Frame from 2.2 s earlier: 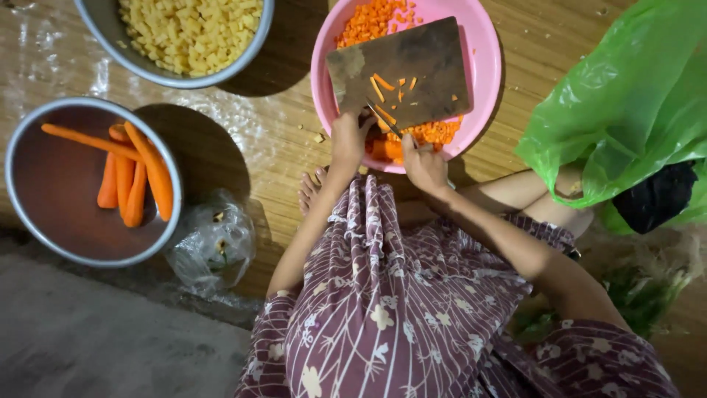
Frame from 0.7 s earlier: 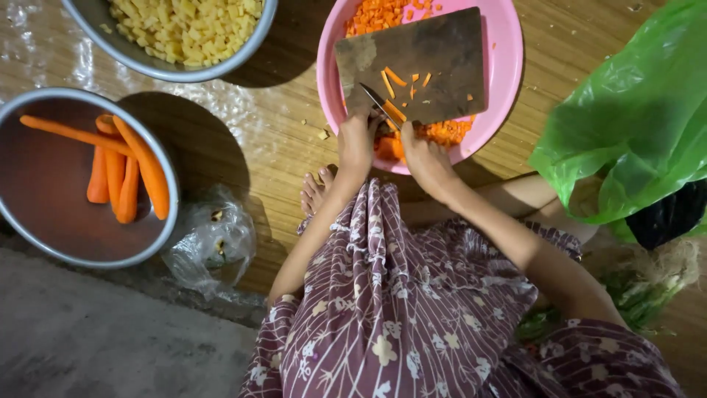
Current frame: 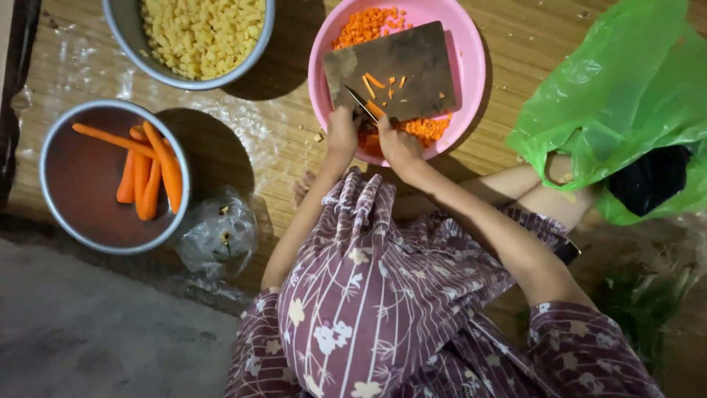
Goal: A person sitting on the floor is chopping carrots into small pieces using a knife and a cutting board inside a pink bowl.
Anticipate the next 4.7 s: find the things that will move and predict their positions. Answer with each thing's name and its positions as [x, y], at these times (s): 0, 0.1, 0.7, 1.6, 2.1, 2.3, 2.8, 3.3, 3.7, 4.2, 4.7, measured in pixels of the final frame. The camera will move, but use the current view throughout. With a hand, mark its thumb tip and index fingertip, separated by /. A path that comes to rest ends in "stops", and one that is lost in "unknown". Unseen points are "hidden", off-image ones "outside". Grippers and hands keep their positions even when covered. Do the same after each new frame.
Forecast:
kitchen knife: [365, 106] [364, 107] [394, 104] [450, 102] [442, 103] [436, 104] [412, 110] [402, 104] stops
dark cutting board: [390, 75] [390, 75] [390, 76] [402, 90] stops
bunch of thin carrot strips: [373, 112] [375, 113] [395, 103] [395, 103] [397, 103] [395, 99] [400, 100] [400, 97] [395, 94] [399, 87] [390, 97]
left hand: [363, 119]/[362, 116] [363, 120]/[363, 116] [332, 121]/[332, 111] [383, 113]/[383, 97] [398, 120]/[397, 114] [392, 145]/[401, 119] [399, 138]/[396, 126] [401, 137]/[398, 126] [401, 134]/[393, 121] [404, 135]/[393, 120] [399, 137]/[387, 120]
right hand: [388, 130]/[386, 126] [387, 132]/[387, 129] [398, 139]/[408, 123] [447, 132]/[458, 121] [439, 131]/[450, 123] [435, 132]/[446, 122] [416, 141]/[425, 128] [412, 142]/[412, 135] [409, 147]/[412, 130] [414, 143]/[414, 123] [417, 134]/[416, 121]

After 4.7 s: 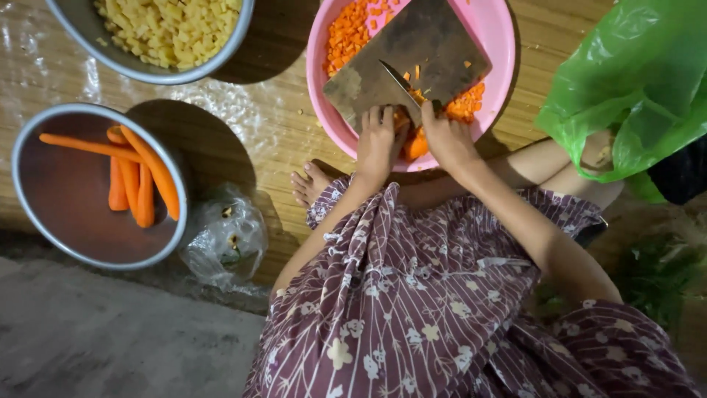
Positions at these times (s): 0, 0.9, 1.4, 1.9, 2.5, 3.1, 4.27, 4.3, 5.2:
kitchen knife: [404, 87] [381, 104] [378, 96] [374, 103] [425, 88] [480, 83] [475, 83] [473, 83] [471, 89]
bunch of thin carrot strips: [399, 117] [382, 116] [379, 112] [374, 114] [380, 117] hidden hidden hidden hidden
thick carrot chunk: [416, 147] [416, 147] [416, 147] [416, 147] [416, 147] [416, 147] hidden hidden [417, 109]
left hand: [408, 130]/[393, 111] [390, 136]/[380, 124] [386, 131]/[376, 116] [387, 135]/[377, 122] [401, 132]/[378, 95] [440, 68]/[444, 35] [427, 140]/[428, 131] [427, 139]/[428, 133] [412, 118]/[392, 106]
right hand: [428, 124]/[426, 108] [399, 137]/[406, 122] [396, 139]/[402, 119] [398, 147]/[401, 122] [423, 127]/[428, 102] [474, 123]/[475, 117] [470, 122]/[475, 116] [468, 122]/[474, 116] [454, 125]/[468, 95]

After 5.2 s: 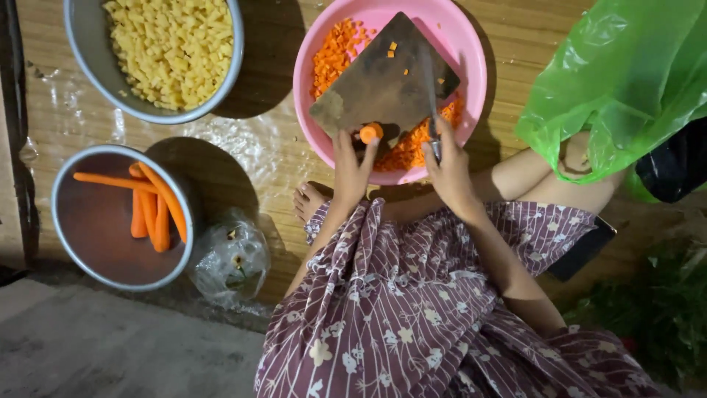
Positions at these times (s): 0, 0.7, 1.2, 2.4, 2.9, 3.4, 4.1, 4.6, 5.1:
kitchen knife: [432, 108] [365, 122] [385, 114] [375, 116] [362, 130] [363, 119] [363, 128] [362, 129] [358, 124]
left hand: [379, 140]/[362, 130] [372, 134]/[363, 133] [380, 135]/[368, 132] [375, 143]/[365, 140] [373, 142]/[364, 139] [375, 142]/[366, 141] [369, 140]/[364, 138] [372, 142]/[367, 140] [376, 146]/[369, 144]
right hand: [421, 143]/[430, 114] [392, 155]/[398, 138] [411, 151]/[418, 135] [403, 149]/[404, 137] [394, 168]/[395, 145] [397, 151]/[397, 134] [387, 166]/[395, 145] [391, 161]/[393, 148] [390, 157]/[392, 150]

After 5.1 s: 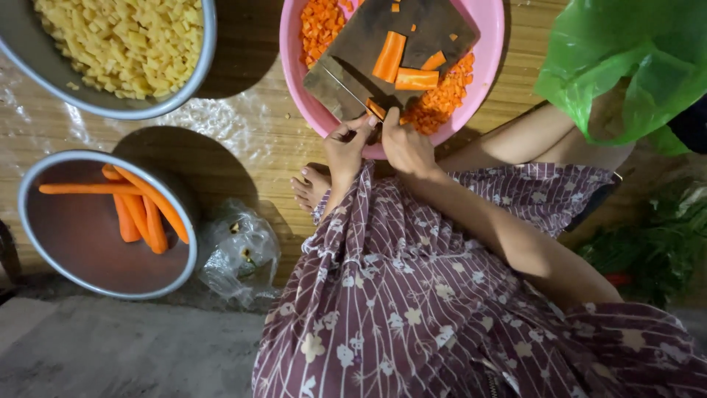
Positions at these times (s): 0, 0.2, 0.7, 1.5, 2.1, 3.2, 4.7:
kitchen knife: [356, 97] [357, 96] [370, 92] [438, 57] [437, 68] [391, 90] [370, 100]
thick carrot chunk: [376, 109] [377, 113] [373, 119] [379, 90] hidden [362, 108] [358, 113]
left hand: [378, 120]/[370, 119] [376, 121]/[368, 120] [365, 125]/[358, 118] [391, 99]/[384, 70] [408, 100]/[407, 71] [366, 133]/[357, 84] [364, 123]/[357, 111]
right hand: [394, 131]/[395, 122] [390, 121]/[396, 113] [393, 128]/[404, 117] [436, 100]/[448, 95] [437, 111]/[449, 99] [412, 127]/[417, 113] [389, 136]/[396, 121]

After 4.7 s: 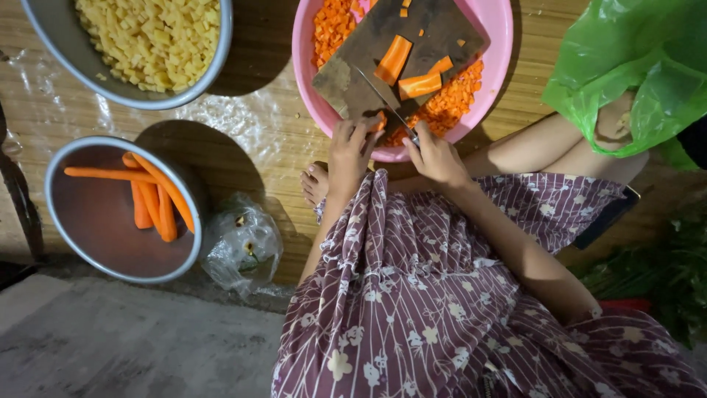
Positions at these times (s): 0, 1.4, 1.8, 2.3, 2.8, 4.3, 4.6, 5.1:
kitchen knife: [389, 107] [370, 121] [370, 118] [374, 106] [370, 120] [373, 124] [373, 121] [390, 97]
left hand: [384, 133]/[378, 121] [386, 140]/[377, 142] [381, 139]/[378, 139] [380, 139]/[378, 144] [380, 141]/[377, 143] [380, 140]/[378, 143] [380, 139]/[377, 144] [359, 115]/[353, 116]
right hand: [405, 144]/[413, 130] [407, 161]/[404, 147] [405, 156]/[404, 140] [407, 149]/[404, 119] [408, 161]/[407, 139] [411, 165]/[405, 144] [407, 160]/[402, 139] [416, 133]/[418, 122]

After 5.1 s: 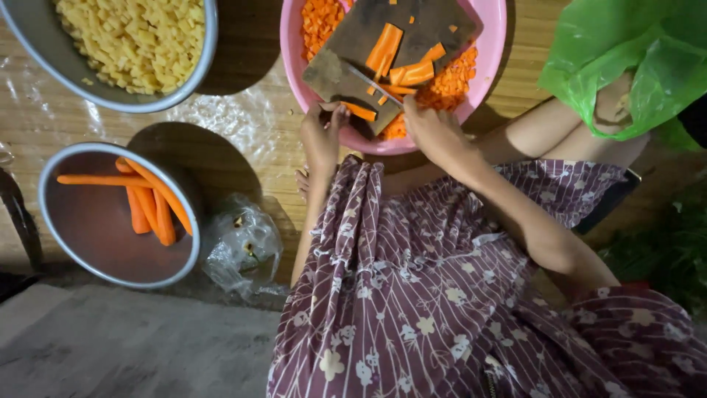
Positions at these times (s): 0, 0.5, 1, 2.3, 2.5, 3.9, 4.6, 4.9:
kitchen knife: [378, 87] [358, 96] [352, 101] [356, 115] [353, 115] [355, 106] stops
thick carrot chunk: [359, 112] [353, 109] [353, 106] [340, 109] stops
left hand: [346, 105]/[340, 107] [341, 108]/[333, 103] [352, 112]/[335, 109] [352, 30]/[346, 19] [354, 31]/[348, 22] [343, 29]/[334, 16] [327, 19]/[322, 4] [328, 21]/[322, 9]
right hand: [405, 123]/[406, 112] [387, 135]/[389, 117] [388, 133]/[385, 117] [371, 150]/[380, 138] [367, 148]/[396, 152] [390, 145]/[381, 105] [382, 125]/[382, 112] [382, 128]/[380, 109]

